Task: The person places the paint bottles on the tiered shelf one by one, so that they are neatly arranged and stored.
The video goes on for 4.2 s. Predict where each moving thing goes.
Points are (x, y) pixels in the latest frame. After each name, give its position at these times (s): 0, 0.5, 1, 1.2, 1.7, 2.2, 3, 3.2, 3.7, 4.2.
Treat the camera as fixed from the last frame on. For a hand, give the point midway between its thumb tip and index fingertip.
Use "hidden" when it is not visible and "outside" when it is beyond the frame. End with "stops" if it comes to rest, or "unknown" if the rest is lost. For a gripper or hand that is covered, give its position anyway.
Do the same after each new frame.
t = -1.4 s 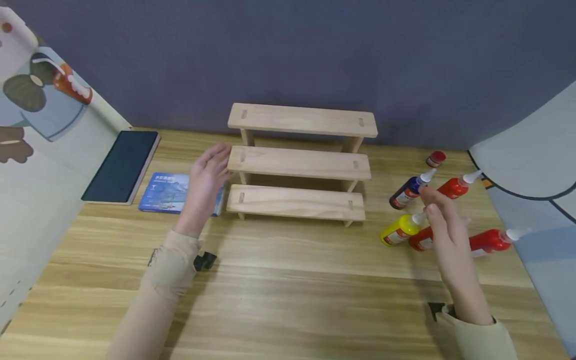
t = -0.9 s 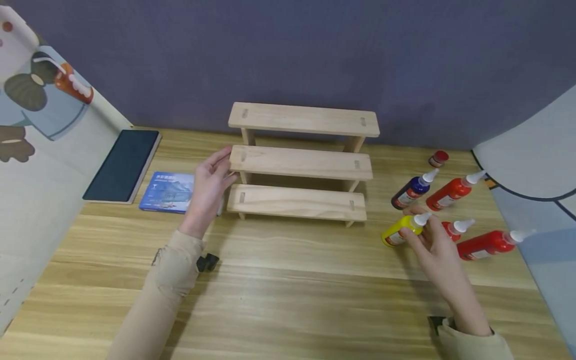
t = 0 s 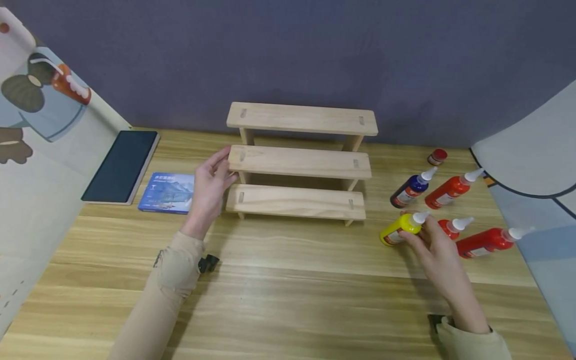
yellow paint bottle: (401, 229) (400, 213) (399, 193) (395, 182) (384, 162) (370, 149) stops
right hand: (407, 223) (409, 209) (403, 184) (401, 174) (389, 150) (376, 136) (372, 134) (375, 133) (391, 132) (423, 155)

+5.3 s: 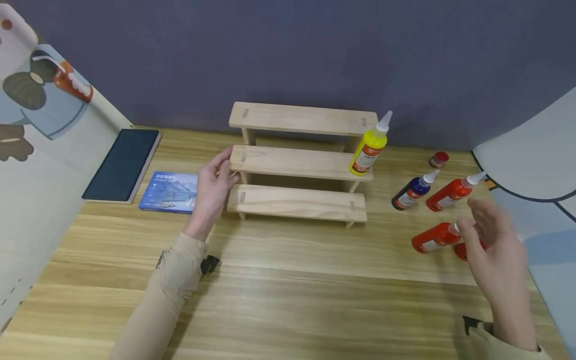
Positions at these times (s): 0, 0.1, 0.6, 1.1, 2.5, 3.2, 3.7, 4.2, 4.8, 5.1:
orange-red paint bottle: (436, 237) (436, 237) (439, 238) (440, 237) (434, 232) (422, 214) (403, 200) (378, 188) (354, 176) (343, 168)
right hand: (476, 208) (473, 212) (454, 230) (447, 233) (447, 231) (436, 211) (416, 197) (387, 183) (362, 168) (350, 158)

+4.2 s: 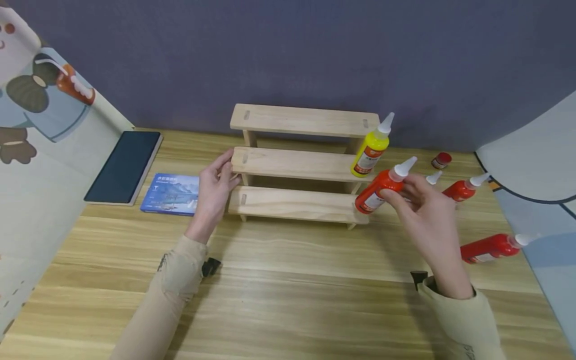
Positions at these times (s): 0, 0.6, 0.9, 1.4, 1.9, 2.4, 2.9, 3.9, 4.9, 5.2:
orange-red paint bottle: (380, 190) (356, 178) (345, 170) (325, 157) (309, 150) stops
right hand: (389, 185) (364, 170) (352, 160) (329, 146) (312, 140) (310, 140) (340, 150) (468, 190) (528, 244) (513, 245)

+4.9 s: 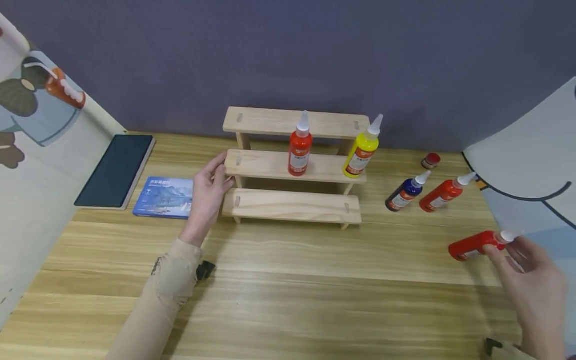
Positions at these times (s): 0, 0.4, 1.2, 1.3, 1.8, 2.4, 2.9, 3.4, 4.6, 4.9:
deep red paint bottle: (476, 245) (476, 244) (475, 245) (475, 244) (470, 233) (441, 216) (407, 208) (376, 202) (315, 188) (300, 182)
right hand: (513, 241) (500, 242) (497, 242) (497, 241) (489, 231) (459, 213) (420, 207) (387, 200) (321, 185) (303, 177)

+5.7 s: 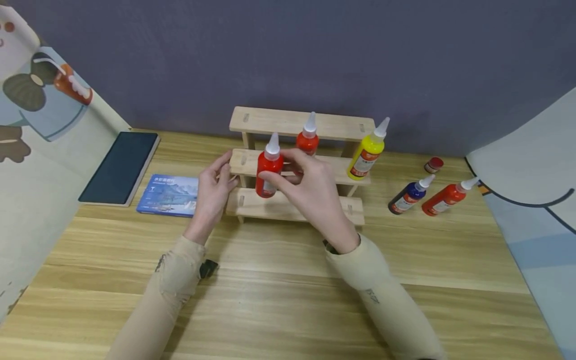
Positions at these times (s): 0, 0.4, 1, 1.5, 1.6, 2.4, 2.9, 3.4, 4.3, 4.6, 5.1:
deep red paint bottle: (269, 172) (258, 163) (247, 151) (244, 147) stops
right hand: (268, 167) (255, 155) (244, 142) (239, 137) (239, 137) (257, 143) (331, 167) (420, 156) (453, 165) (446, 169) (434, 175)

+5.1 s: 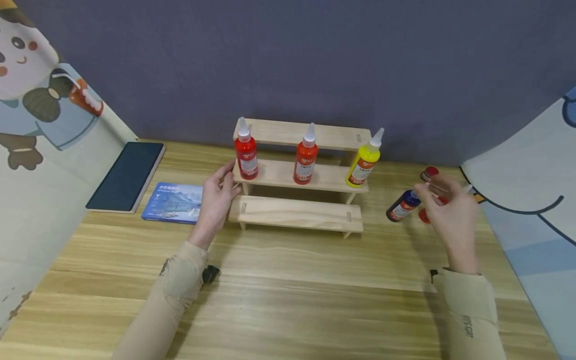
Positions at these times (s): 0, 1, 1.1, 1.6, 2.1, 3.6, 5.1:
dark blue paint bottle: (404, 205) (404, 205) (404, 205) (405, 204) (404, 204) (396, 201) (358, 206)
right hand: (428, 182) (417, 191) (417, 192) (412, 199) (413, 200) (405, 195) (363, 199)

